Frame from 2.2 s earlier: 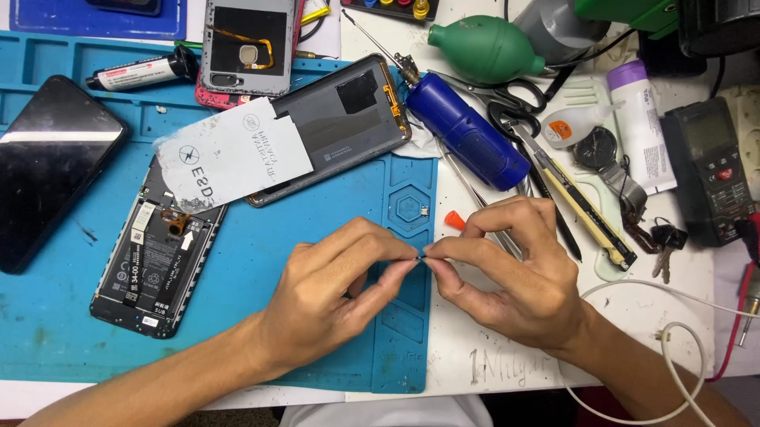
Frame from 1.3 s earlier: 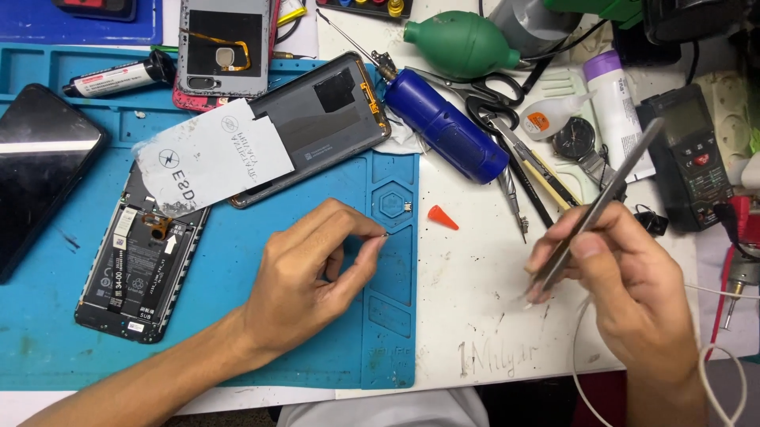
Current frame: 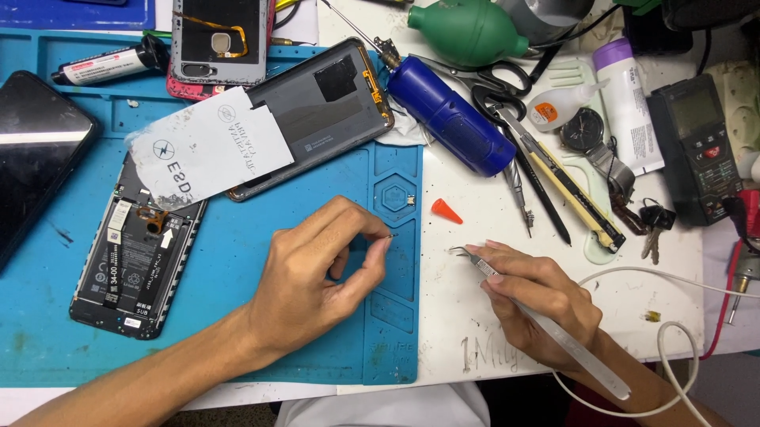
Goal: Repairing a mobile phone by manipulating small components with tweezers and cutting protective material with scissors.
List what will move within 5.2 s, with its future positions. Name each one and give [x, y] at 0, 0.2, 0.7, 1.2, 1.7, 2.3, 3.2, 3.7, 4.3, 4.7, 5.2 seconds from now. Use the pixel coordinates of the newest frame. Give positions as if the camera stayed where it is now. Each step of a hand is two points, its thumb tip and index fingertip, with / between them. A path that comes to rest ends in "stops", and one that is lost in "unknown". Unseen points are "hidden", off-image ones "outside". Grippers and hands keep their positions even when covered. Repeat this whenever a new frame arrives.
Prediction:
curved metal tweezers: [543, 321] [557, 320] [581, 272] [579, 298] [575, 304] [576, 306] [592, 293] [550, 250] [554, 256] [501, 243] [529, 228]
tiny phone component: [392, 235] [392, 236] [401, 259] [406, 263] [406, 265] [407, 265] [401, 249] [397, 247] [396, 244] [396, 247] [394, 240]
left hand: [384, 240]/[383, 246] [384, 241]/[383, 247] [394, 262]/[394, 265] [397, 265]/[400, 265] [400, 265]/[400, 263] [400, 264]/[400, 264] [391, 254]/[390, 258] [390, 252]/[390, 255] [386, 249]/[385, 255] stops
right hand: [493, 289]/[499, 279] [501, 285]/[510, 276] [482, 265]/[511, 251] [487, 273]/[504, 272] [478, 286]/[482, 278] [478, 288]/[472, 279] [496, 264]/[503, 270] [473, 232]/[498, 216] [484, 217]/[500, 216] [446, 227]/[448, 218] [468, 214]/[487, 200]

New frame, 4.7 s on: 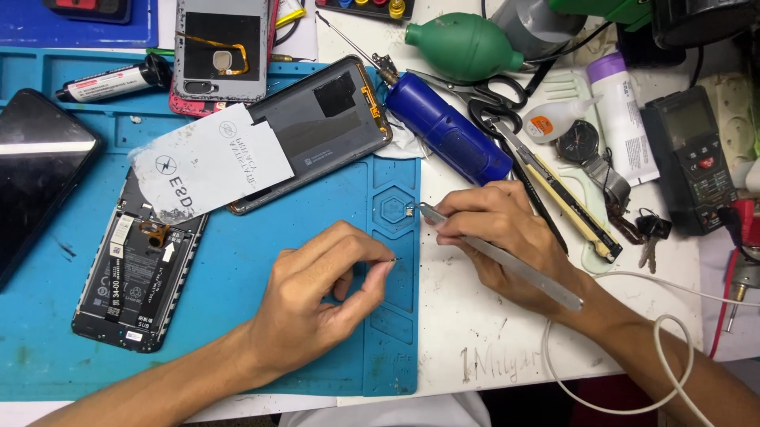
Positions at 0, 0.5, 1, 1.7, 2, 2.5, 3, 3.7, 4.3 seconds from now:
curved metal tweezers: [499, 255] [526, 240] [522, 253] [515, 257] [523, 259] [544, 214] [541, 305] [538, 304] [533, 314]
right hand: [445, 238]/[446, 230] [466, 225]/[484, 212] [460, 240]/[486, 221] [454, 243]/[480, 226] [461, 242]/[471, 230] [461, 230]/[492, 205] [461, 274]/[467, 273] [457, 275]/[461, 271] [452, 279]/[455, 281]

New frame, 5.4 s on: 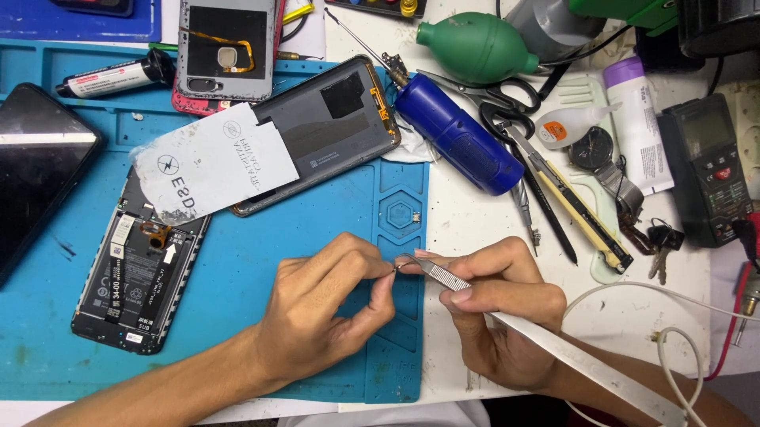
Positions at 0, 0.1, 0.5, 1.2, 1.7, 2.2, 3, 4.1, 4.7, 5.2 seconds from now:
curved metal tweezers: [540, 337] [541, 336] [544, 335] [597, 272] [489, 325] [474, 340] [473, 346] [499, 356] [497, 311] [469, 218]
tiny phone component: [395, 270] [396, 270] [395, 271] [393, 257] [403, 288] [404, 299] [402, 306] [408, 307] [397, 275] [366, 216]
left hand: [391, 269]/[384, 278] [391, 269]/[384, 279] [390, 271]/[383, 281] [386, 263]/[376, 268] [396, 293]/[381, 296] [399, 301]/[387, 306] [401, 308]/[385, 315] [400, 310]/[388, 314] [391, 280]/[386, 286] [362, 223]/[352, 233]
right hand: [456, 296]/[461, 295] [456, 294]/[463, 294] [460, 294]/[465, 293] [525, 264]/[510, 251] [417, 302]/[434, 277] [411, 306]/[419, 285] [416, 311]/[410, 292] [413, 316]/[419, 295] [427, 270]/[432, 254] [434, 245]/[446, 208]

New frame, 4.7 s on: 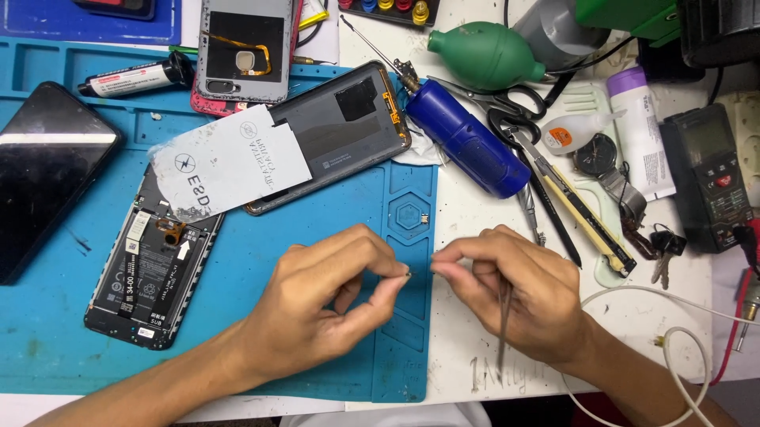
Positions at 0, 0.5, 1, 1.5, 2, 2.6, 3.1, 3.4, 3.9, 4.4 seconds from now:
curved metal tweezers: [505, 311] [477, 220] [443, 205] [435, 205] stops
tiny phone component: [408, 273] [378, 216] [388, 238] [400, 245] [420, 329] [412, 343] stops
yellow utility knife: [577, 209] [577, 209] [583, 195] [589, 182] [510, 278] [494, 292] [494, 294] [495, 296] [497, 298] [504, 293]
left hand: [403, 278]/[398, 283] [374, 223]/[365, 232] [380, 244]/[376, 251] [396, 249]/[388, 255] [410, 324]/[412, 329] [408, 337]/[410, 340] [406, 340]/[406, 345] [407, 340]/[410, 346] [407, 342]/[412, 344] [404, 343]/[406, 347]
right hand: [437, 269]/[442, 254] [443, 245]/[454, 210] [499, 194]/[495, 179] [586, 197]/[588, 166] [416, 359]/[485, 299] [411, 362]/[467, 309] [413, 356]/[463, 309] [415, 358]/[461, 309] [417, 356]/[460, 312] [407, 363]/[473, 312]

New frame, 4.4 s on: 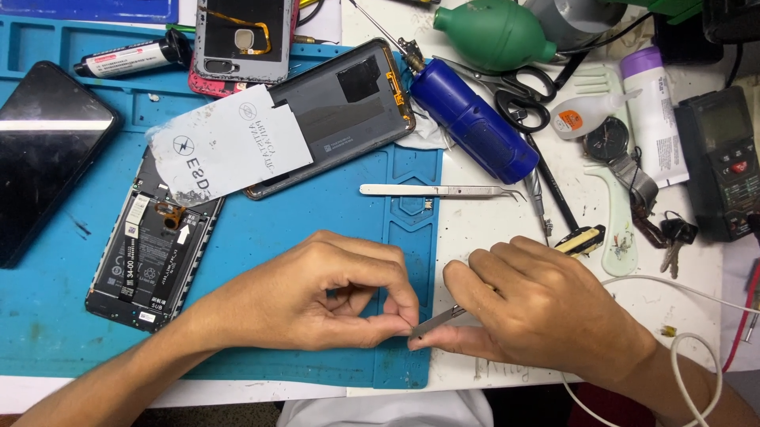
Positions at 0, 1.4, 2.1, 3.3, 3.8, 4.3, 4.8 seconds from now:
yellow utility knife: [511, 280] [511, 282] [544, 268] [514, 280] [516, 274] stops
right hand: [410, 350]/[479, 299] [416, 345]/[463, 301] [432, 361]/[519, 292] [416, 359]/[477, 299] [413, 346]/[476, 291] stops

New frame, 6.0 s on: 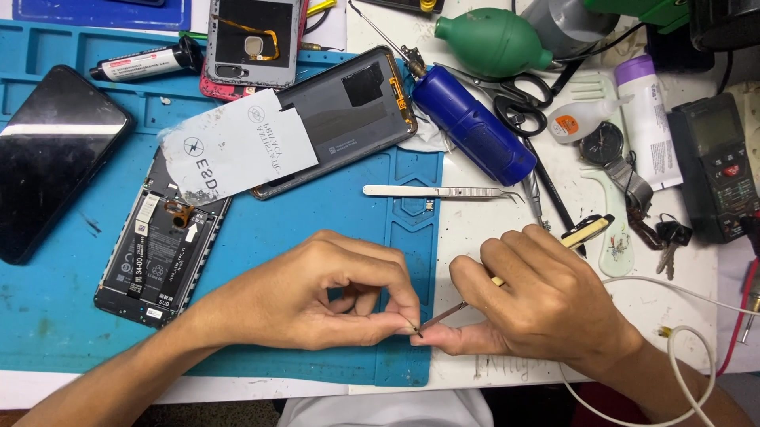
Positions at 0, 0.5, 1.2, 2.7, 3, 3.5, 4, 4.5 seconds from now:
tiny phone component: [418, 332] [418, 332] [415, 326] [417, 322] [420, 332] [421, 331] [416, 291] [393, 234]
yellow utility knife: [518, 272] [519, 272] [515, 273] [530, 268] [522, 273] [523, 272] [552, 249] [534, 248]
left hand: [408, 327]/[410, 335] [408, 326]/[410, 336] [408, 324]/[410, 330] [412, 325]/[409, 329] [411, 326]/[412, 333] [413, 326]/[414, 333] [406, 292]/[409, 292] [387, 232]/[383, 240]
right hand: [416, 348]/[487, 290] [416, 344]/[483, 291] [415, 336]/[476, 293] [421, 345]/[493, 288] [412, 353]/[485, 289] [418, 342]/[484, 288] [449, 301]/[520, 267] [488, 259]/[481, 248]

